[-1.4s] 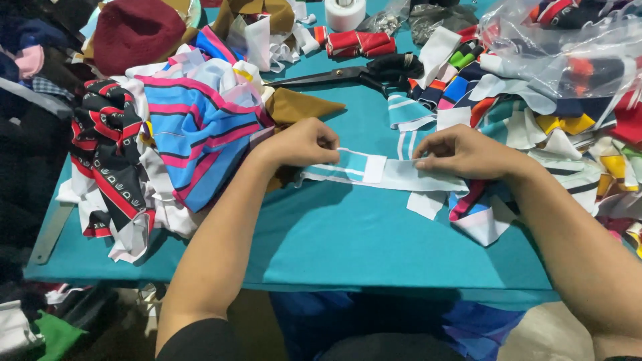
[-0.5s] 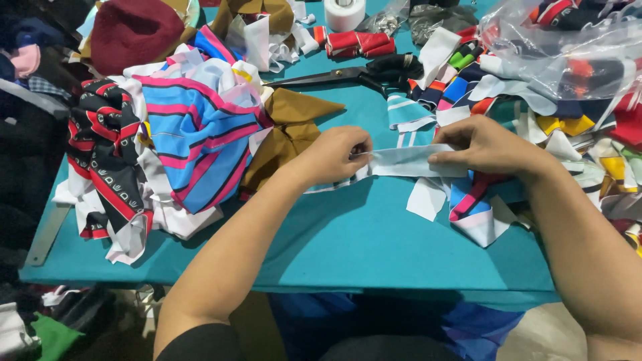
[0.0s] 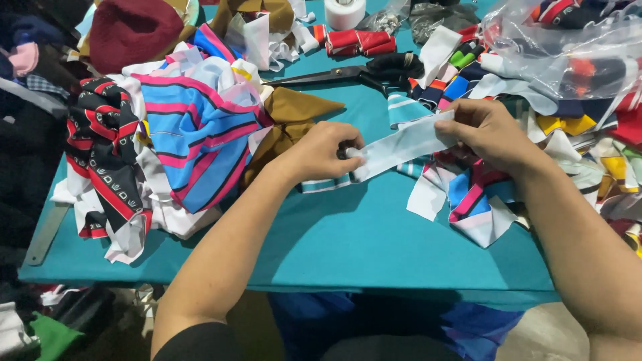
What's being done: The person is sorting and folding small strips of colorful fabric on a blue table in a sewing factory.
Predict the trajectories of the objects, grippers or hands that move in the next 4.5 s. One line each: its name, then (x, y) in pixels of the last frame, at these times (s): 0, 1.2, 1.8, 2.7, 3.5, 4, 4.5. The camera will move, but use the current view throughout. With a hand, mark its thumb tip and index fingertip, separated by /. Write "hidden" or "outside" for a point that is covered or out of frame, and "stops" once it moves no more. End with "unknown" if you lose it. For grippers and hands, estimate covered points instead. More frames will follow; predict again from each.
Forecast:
teal fabric strip with white stripes: (381, 155) (384, 174) (383, 176) (414, 168) (406, 168) (395, 168) (386, 165)
left hand: (362, 159)/(360, 154) (396, 155)/(383, 151) (396, 161)/(387, 142) (339, 171)/(334, 175) (339, 178)/(341, 161) (342, 174)/(331, 161) (338, 159)/(332, 156)
right hand: (438, 126)/(438, 130) (394, 158)/(388, 153) (392, 155)/(384, 158) (491, 152)/(486, 155) (496, 180)/(509, 146) (442, 165)/(450, 149) (439, 138)/(421, 128)

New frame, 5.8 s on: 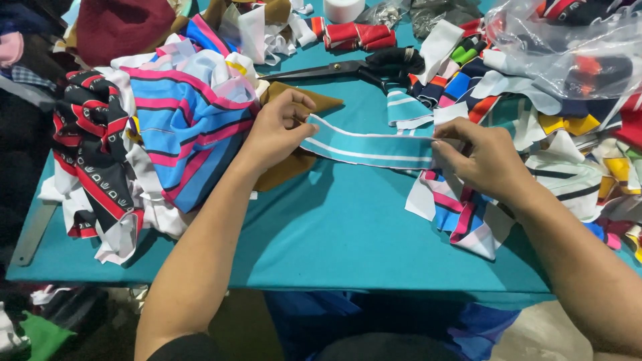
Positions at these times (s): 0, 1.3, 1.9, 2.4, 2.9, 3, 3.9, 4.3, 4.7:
teal fabric strip with white stripes: (369, 148) (383, 134) (398, 142) (359, 152) (357, 152) (357, 153) (364, 149) (357, 156) (354, 162)
left hand: (310, 128)/(314, 106) (314, 115)/(315, 111) (339, 135)/(328, 134) (346, 140)/(345, 138) (344, 137)/(348, 138) (344, 137)/(347, 138) (348, 140)/(346, 135) (361, 148)/(357, 141) (359, 152)/(357, 143)
right hand: (436, 145)/(430, 135) (466, 138)/(458, 133) (472, 126)/(460, 114) (372, 140)/(359, 124) (351, 140)/(345, 123) (349, 139)/(344, 122) (386, 146)/(379, 126) (376, 160)/(359, 129) (370, 170)/(355, 128)

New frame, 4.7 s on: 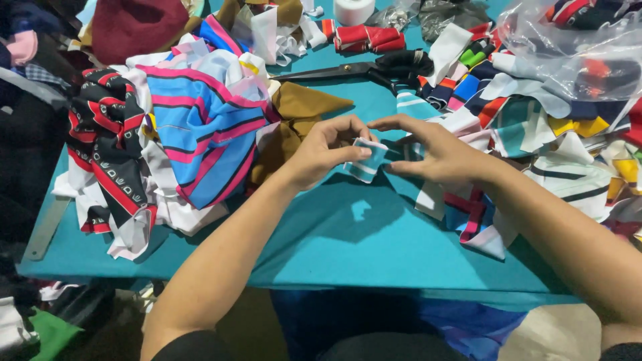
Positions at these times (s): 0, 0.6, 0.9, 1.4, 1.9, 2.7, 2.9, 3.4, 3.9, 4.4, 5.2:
teal fabric strip with white stripes: (367, 159) (377, 154) (377, 157) (376, 156) (400, 153) (371, 123) (376, 119) (413, 122) (417, 132) (381, 140) (362, 145)
left hand: (373, 150)/(371, 140) (346, 142)/(347, 138) (351, 142)/(358, 132) (359, 133)/(365, 130) (399, 124)/(409, 120) (300, 79)/(306, 72) (302, 79)/(306, 74) (342, 119)/(339, 106) (353, 136)/(353, 124) (349, 138)/(354, 126) (356, 135)/(360, 123)
right hand: (383, 168)/(368, 126) (397, 154)/(394, 145) (394, 156)/(393, 141) (396, 152)/(395, 126) (401, 164)/(393, 139) (424, 147)/(422, 151) (434, 136)/(435, 138) (479, 105)/(482, 102) (475, 93)/(480, 90) (399, 124)/(397, 117) (383, 140)/(365, 129)

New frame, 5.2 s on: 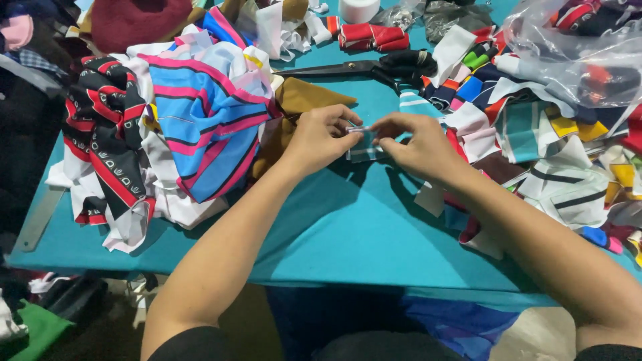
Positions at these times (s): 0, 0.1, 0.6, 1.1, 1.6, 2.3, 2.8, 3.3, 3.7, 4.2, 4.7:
teal fabric strip with white stripes: (365, 144) (381, 142) (388, 147) (403, 148) (406, 152) (410, 150) (387, 166) (390, 163) (383, 161) (384, 138) (385, 139)
left hand: (360, 135)/(364, 123) (367, 141)/(374, 126) (378, 142)/(388, 131) (375, 138)/(377, 136) (378, 157)/(385, 146) (383, 174)/(386, 170) (371, 139)/(378, 131) (372, 151)/(376, 144) (382, 155)/(391, 128) (391, 138)/(390, 142) (392, 142)/(394, 142)
right hand: (386, 141)/(369, 129) (392, 143)/(378, 109) (403, 154)/(399, 145) (425, 151)/(429, 140) (431, 136)/(431, 129) (429, 128)/(431, 122) (392, 147)/(395, 140) (396, 149)/(403, 146) (389, 155)/(390, 147) (390, 134)/(391, 130) (389, 139)/(390, 130)

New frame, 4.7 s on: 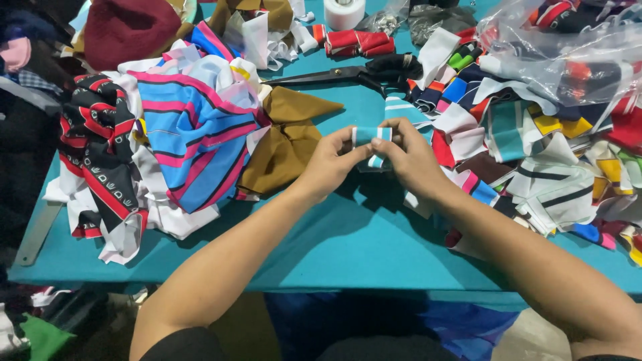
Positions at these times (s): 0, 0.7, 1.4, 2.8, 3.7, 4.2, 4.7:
teal fabric strip with white stripes: (371, 143) (370, 147) (374, 150) (380, 138) (603, 28) hidden hidden
left hand: (378, 145)/(379, 146) (371, 148)/(370, 138) (365, 148)/(370, 144) (376, 141)/(379, 143) (380, 157)/(378, 162) stops
right hand: (374, 143)/(376, 133) (375, 152)/(370, 136) (384, 146)/(376, 139) (385, 144)/(383, 141) (621, 31)/(631, 49) (488, 174)/(477, 140) (472, 202)/(478, 166)

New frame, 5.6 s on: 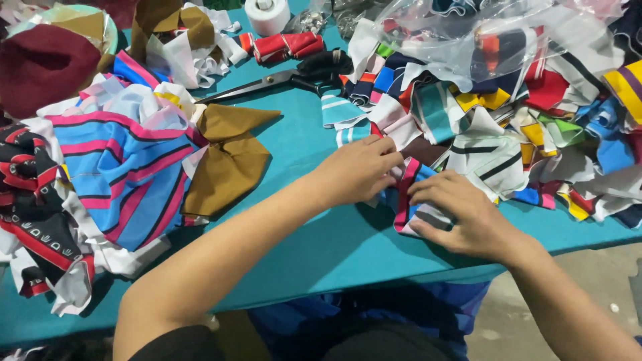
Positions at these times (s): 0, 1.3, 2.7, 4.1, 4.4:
teal fabric strip with white stripes: (345, 117) (347, 119) (360, 140) (342, 137) (350, 136)
blue, pink and white fabric strip: (410, 191) (376, 174) (387, 179) stops
left hand: (387, 180)/(396, 162) (327, 116)/(333, 109) (335, 147)/(324, 149) (289, 92)/(302, 113) (316, 146)/(309, 127)
right hand: (410, 218)/(410, 203) (377, 151)/(377, 156) (388, 145)/(393, 129) (378, 141)/(366, 125) (377, 131)/(363, 119)

